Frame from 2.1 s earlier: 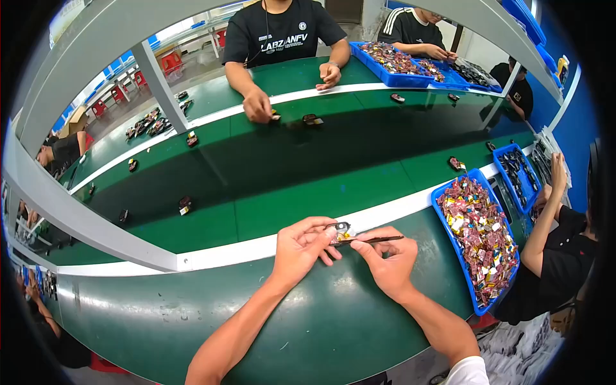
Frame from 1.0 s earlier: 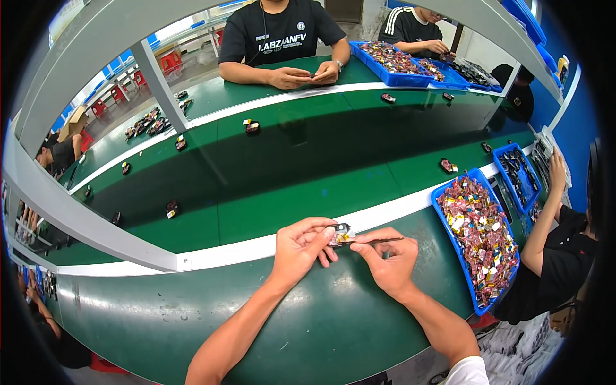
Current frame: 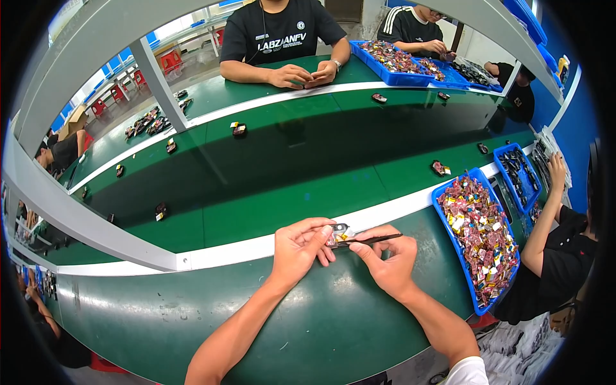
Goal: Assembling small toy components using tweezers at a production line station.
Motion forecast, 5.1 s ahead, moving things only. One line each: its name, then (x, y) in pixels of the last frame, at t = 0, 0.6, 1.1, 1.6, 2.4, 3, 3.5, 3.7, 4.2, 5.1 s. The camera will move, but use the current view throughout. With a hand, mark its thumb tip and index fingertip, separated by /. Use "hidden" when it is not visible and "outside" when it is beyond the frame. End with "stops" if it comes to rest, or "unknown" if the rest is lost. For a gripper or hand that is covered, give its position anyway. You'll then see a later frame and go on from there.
black tweezers: (370, 240) (367, 246) (364, 257) (369, 251) (368, 259) (363, 252) (361, 254) (365, 253) (370, 241) (387, 229)
black toy shell with circuit board: (339, 235) (339, 236) (339, 235) (338, 233) (340, 235) (251, 182) (241, 191) stops
black toy shell with circuit board: (440, 168) (440, 168) (440, 168) (440, 168) (440, 168) (440, 168) (440, 168) (434, 178) (365, 211) (366, 230)
left hand: (329, 229)/(335, 223) (330, 229)/(336, 224) (336, 235)/(338, 224) (337, 233)/(338, 224) (344, 232)/(341, 227) (250, 173)/(243, 170) (407, 167)/(399, 169) (402, 172)/(394, 173) (330, 202)/(329, 202) (349, 228)/(346, 226)
right hand: (355, 244)/(361, 238) (353, 246)/(359, 249) (350, 252)/(351, 251) (354, 247)/(357, 249) (355, 253)/(356, 252) (355, 248)/(361, 245) (357, 251)/(361, 247) (360, 250)/(362, 246) (358, 247)/(364, 244) (372, 234)/(377, 230)

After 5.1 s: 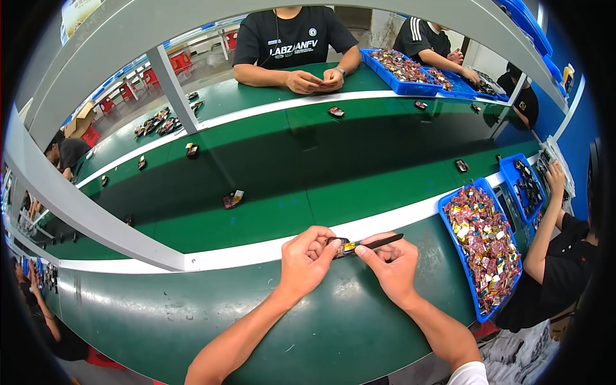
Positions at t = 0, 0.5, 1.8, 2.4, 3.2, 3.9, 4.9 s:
black tweezers: (375, 244) (378, 242) (382, 246) (384, 247) (381, 252) (374, 258) (365, 261)
black toy shell with circuit board: (343, 247) (348, 246) (352, 247) (353, 248) (354, 245) (341, 238) (224, 203)
black toy shell with circuit board: (461, 166) (461, 166) (461, 166) (461, 166) (461, 166) (461, 166) (424, 178)
left hand: (336, 241)/(333, 238) (344, 246)/(339, 238) (344, 242)/(348, 235) (345, 243)/(348, 237) (347, 240)/(349, 234) (334, 230)/(333, 228) (419, 169)/(412, 166)
right hand: (360, 248)/(365, 244) (362, 246)/(365, 242) (367, 250)/(371, 246) (367, 251)/(372, 248) (366, 254)/(373, 258) (363, 256)/(367, 253) (357, 260)/(361, 255)

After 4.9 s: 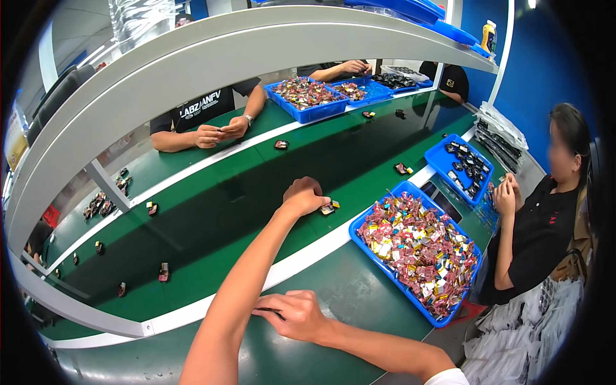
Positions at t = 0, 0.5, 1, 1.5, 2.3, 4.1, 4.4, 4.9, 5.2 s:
black tweezers: (269, 310) (270, 304) (285, 286) (282, 295) (288, 290) (288, 293) (292, 285) stops
black toy shell with circuit board: (328, 207) (287, 222) (220, 311) (221, 312) (225, 310) (232, 310) (233, 307) (236, 308) (241, 308)
left hand: (324, 198)/(317, 197) (289, 216)/(286, 218) (243, 296)/(242, 291) (250, 297)/(249, 292) (253, 298)/(251, 290) (253, 301)/(259, 291) (255, 300)/(258, 289) (263, 303)/(261, 291) (265, 305)/(264, 292)
right hand: (262, 310)/(262, 306) (262, 307)/(263, 303) (275, 291)/(279, 286) (273, 301)/(276, 294) (278, 295)/(279, 290) (280, 299)/(281, 295) (283, 293)/(285, 285) stops

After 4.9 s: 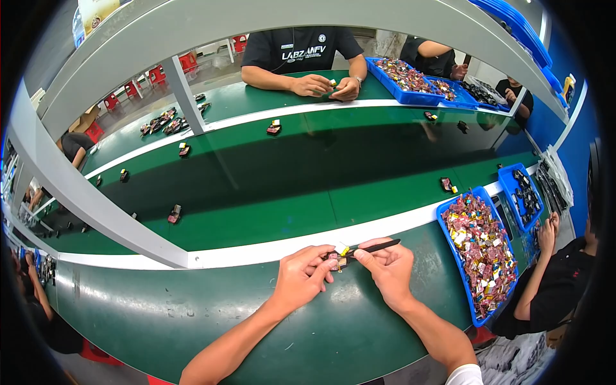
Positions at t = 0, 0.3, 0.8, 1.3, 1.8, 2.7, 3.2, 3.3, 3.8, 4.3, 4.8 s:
black tweezers: (371, 248) (371, 250) (376, 246) (366, 256) (363, 260) (359, 272) stops
left hand: (333, 261)/(335, 249) (334, 264)/(336, 251) (330, 259)/(332, 249) (325, 252)/(327, 245) (327, 254)/(330, 246) (324, 254)/(329, 250) (327, 256)/(330, 249) (327, 256)/(330, 249) (328, 255)/(329, 248) (327, 250)/(328, 247) (332, 252)/(329, 248)
right hand: (359, 253)/(362, 246) (358, 255)/(362, 247) (366, 249)/(371, 244) (354, 260)/(360, 253) (351, 263)/(355, 259) (348, 272)/(349, 271) stops

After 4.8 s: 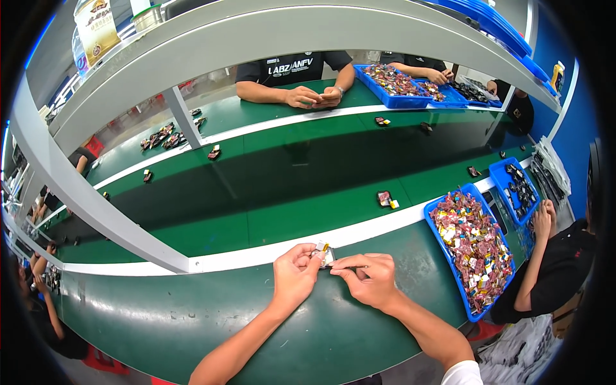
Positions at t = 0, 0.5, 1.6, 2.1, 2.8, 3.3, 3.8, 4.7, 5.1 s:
black tweezers: (346, 268) (355, 259) (361, 242) (361, 247) stops
black toy shell with circuit board: (324, 256) (253, 210) (222, 215) stops
black toy shell with circuit board: (386, 199) (386, 199) (345, 235) (326, 249) stops
left hand: (323, 254)/(320, 250) (241, 207)/(238, 204) (322, 227)/(323, 229) (324, 247)/(322, 248) stops
right hand: (337, 268)/(339, 267) (338, 259)/(342, 254) (350, 245)/(353, 239) (350, 250)/(354, 244) (349, 250)/(352, 245) (352, 249)/(352, 246) (349, 251)/(350, 248) stops

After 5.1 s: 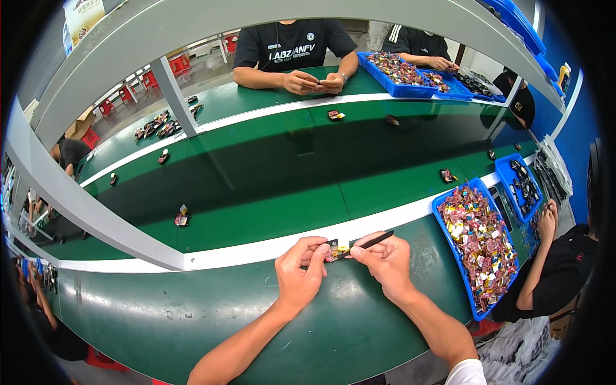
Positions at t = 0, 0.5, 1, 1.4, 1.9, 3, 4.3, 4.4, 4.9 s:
black tweezers: (367, 244) (370, 247) (365, 254) (366, 254) (365, 254) (356, 274) (338, 269) (340, 268) (363, 244)
black toy shell with circuit board: (335, 250) (336, 246) (336, 251) (336, 250) (332, 248) (335, 252) (219, 204) stops
black toy shell with circuit board: (448, 175) (448, 175) (448, 175) (448, 175) (448, 175) (448, 175) (407, 192) (404, 192) (331, 234)
left hand: (325, 246)/(325, 241) (325, 246)/(334, 236) (322, 245)/(333, 239) (327, 248)/(334, 237) (325, 247)/(330, 235) (332, 251)/(333, 241) (394, 185)/(387, 185) (386, 185)/(379, 187) (309, 223)/(312, 224)
right hand: (354, 250)/(356, 245) (356, 251)/(360, 245) (352, 257)/(356, 256) (351, 257)/(354, 256) (353, 257)/(357, 253) (344, 269)/(344, 270) (332, 266)/(334, 262) (331, 266)/(334, 261) (348, 248)/(355, 246)

